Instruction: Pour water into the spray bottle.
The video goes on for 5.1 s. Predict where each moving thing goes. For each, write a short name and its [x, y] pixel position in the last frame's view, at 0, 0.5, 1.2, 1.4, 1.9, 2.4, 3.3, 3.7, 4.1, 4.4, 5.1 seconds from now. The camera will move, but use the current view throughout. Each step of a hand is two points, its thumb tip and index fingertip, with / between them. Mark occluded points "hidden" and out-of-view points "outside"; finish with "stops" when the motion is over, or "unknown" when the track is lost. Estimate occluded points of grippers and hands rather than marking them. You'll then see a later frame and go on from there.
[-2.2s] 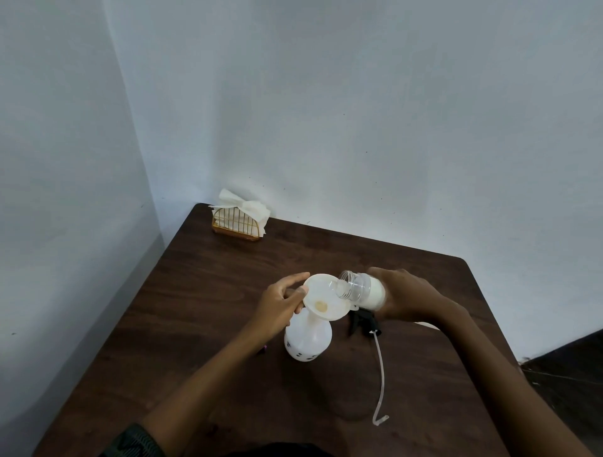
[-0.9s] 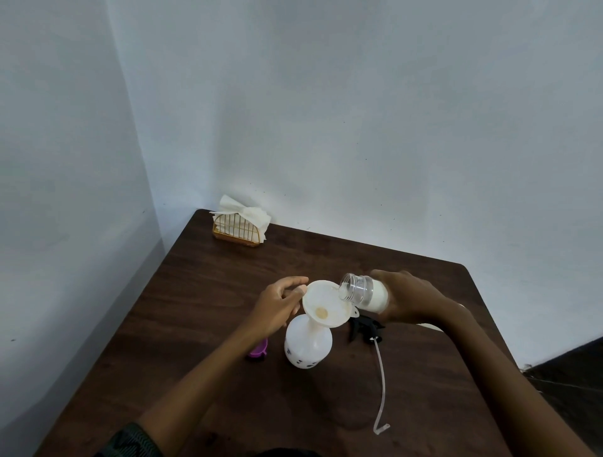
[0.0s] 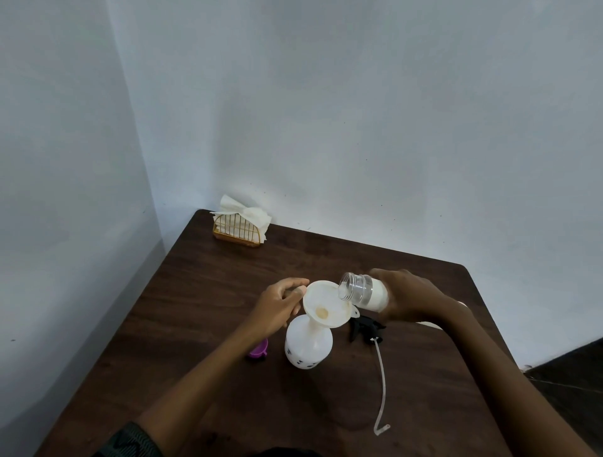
clear water bottle: [399, 301] [400, 301] [401, 302] [401, 301] [400, 301] [401, 303] [395, 290] [421, 268] [416, 272] [398, 293] [398, 303]
right hand: [374, 319]/[367, 290] [374, 319]/[367, 291] [375, 319]/[368, 292] [376, 320]/[369, 292] [377, 318]/[371, 293] [376, 322]/[370, 295] [376, 295]/[377, 281] [410, 258]/[414, 245] [400, 265]/[401, 253] [373, 302]/[368, 274] [375, 323]/[367, 297]

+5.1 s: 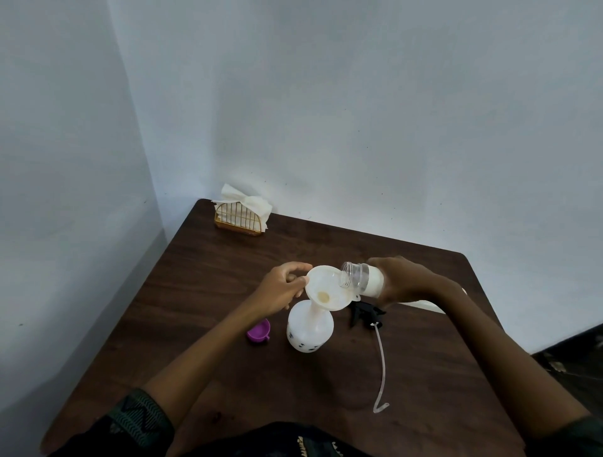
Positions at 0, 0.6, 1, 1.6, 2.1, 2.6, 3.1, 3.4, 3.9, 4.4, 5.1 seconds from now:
clear water bottle: [398, 286] [393, 289] [394, 285] [416, 259] [428, 247] [396, 284] [396, 289] [397, 287] stops
right hand: [375, 306]/[367, 281] [376, 306]/[364, 279] [372, 294]/[368, 269] [398, 256]/[402, 243] [421, 234]/[426, 226] [373, 297]/[364, 268] [371, 306]/[364, 282] [375, 306]/[367, 280] stops

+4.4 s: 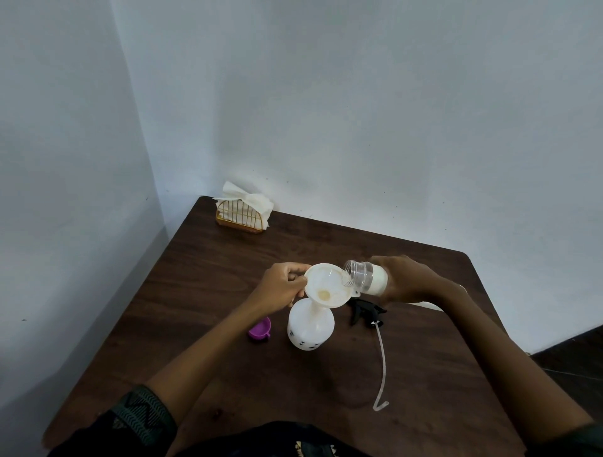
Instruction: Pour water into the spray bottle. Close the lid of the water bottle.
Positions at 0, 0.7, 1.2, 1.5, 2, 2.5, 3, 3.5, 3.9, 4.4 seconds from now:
clear water bottle: [399, 285] [401, 284] [402, 284] [403, 283] [390, 286] [397, 271] [401, 272] [394, 268] [396, 263] [387, 242]
purple bottle cap: [259, 328] [259, 328] [259, 328] [259, 328] [259, 328] [259, 328] [259, 328] [262, 326] [267, 288] [394, 162]
left hand: [303, 277]/[314, 264] [303, 278]/[314, 265] [304, 278]/[313, 265] [303, 277]/[314, 265] [304, 278]/[313, 264] [303, 278]/[313, 265] [306, 275]/[311, 267] [262, 349]/[262, 300] [274, 301]/[267, 278] [390, 174]/[374, 163]
right hand: [376, 303]/[368, 278] [378, 302]/[372, 278] [379, 303]/[373, 279] [379, 303]/[373, 279] [368, 298]/[358, 267] [382, 271]/[383, 258] [390, 269]/[392, 251] [377, 269]/[384, 249] [380, 263]/[385, 245] [370, 239]/[373, 223]

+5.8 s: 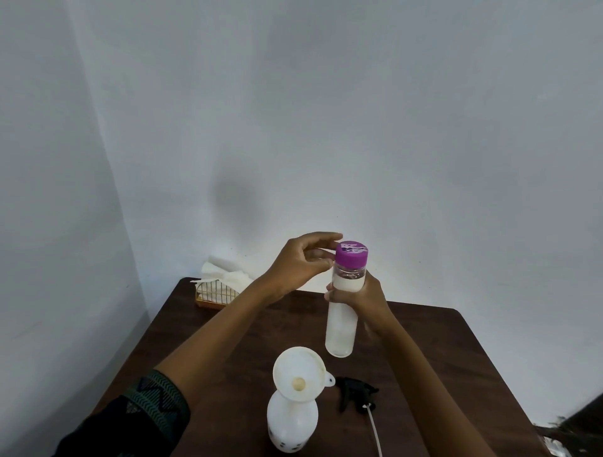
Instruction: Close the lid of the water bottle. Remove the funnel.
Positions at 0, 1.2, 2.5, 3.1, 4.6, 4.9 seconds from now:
clear water bottle: [345, 303] [323, 307] [295, 269] [264, 275] stops
purple bottle cap: [351, 253] [326, 260] [297, 234] [267, 249] stops
left hand: [333, 261]/[341, 233] [331, 286]/[350, 254] [297, 242]/[302, 220] [246, 268]/[250, 263] [290, 344]/[296, 331] [278, 359]/[279, 351]
right hand: [323, 294]/[334, 275] [307, 305]/[307, 285] [286, 268]/[288, 243] [254, 271]/[266, 255] [328, 324]/[321, 323] [333, 374]/[326, 373]

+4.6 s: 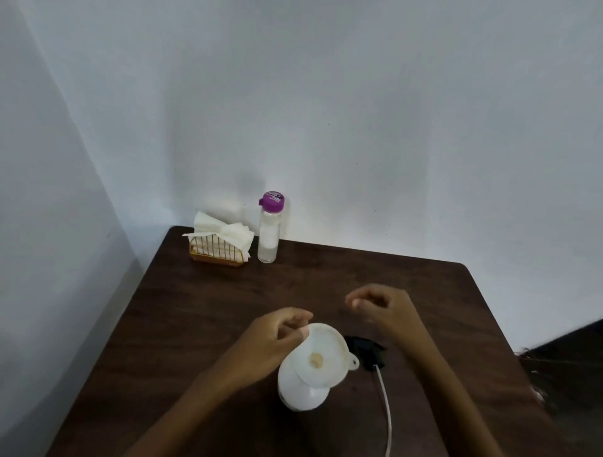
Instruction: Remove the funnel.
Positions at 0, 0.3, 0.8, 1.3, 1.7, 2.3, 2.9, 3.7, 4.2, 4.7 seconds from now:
white funnel: [319, 355] [318, 353] [320, 350] [320, 349] [320, 347] [319, 348] [326, 337] [320, 269] [302, 245] [300, 256]
left hand: [310, 327]/[315, 309] [295, 341]/[295, 331] [295, 340]/[298, 338] [291, 344]/[294, 341] [288, 344]/[292, 341] [288, 343]/[292, 343] [293, 330]/[296, 331] [296, 265]/[296, 262] [293, 264]/[285, 244] [289, 276]/[285, 255]
right hand: [352, 302]/[345, 302] [356, 354]/[348, 354] [350, 353]/[346, 346] [351, 353]/[344, 346] [352, 351]/[347, 345] [349, 350]/[345, 346] [358, 340]/[352, 332] [348, 275]/[347, 270] [321, 256]/[319, 253] [317, 265]/[316, 262]

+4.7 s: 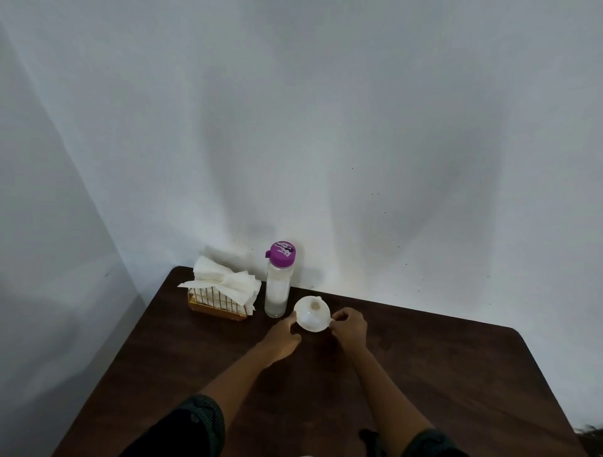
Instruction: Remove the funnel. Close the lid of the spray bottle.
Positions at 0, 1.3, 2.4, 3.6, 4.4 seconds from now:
black spray head with tube: [371, 442] [387, 450] [463, 310] [443, 359] [445, 402]
left hand: [297, 339]/[295, 310] [314, 423]/[328, 414] outside outside outside/[318, 437]
right hand: [332, 326]/[331, 322] outside/[404, 441] [459, 391]/[516, 354] outside outside

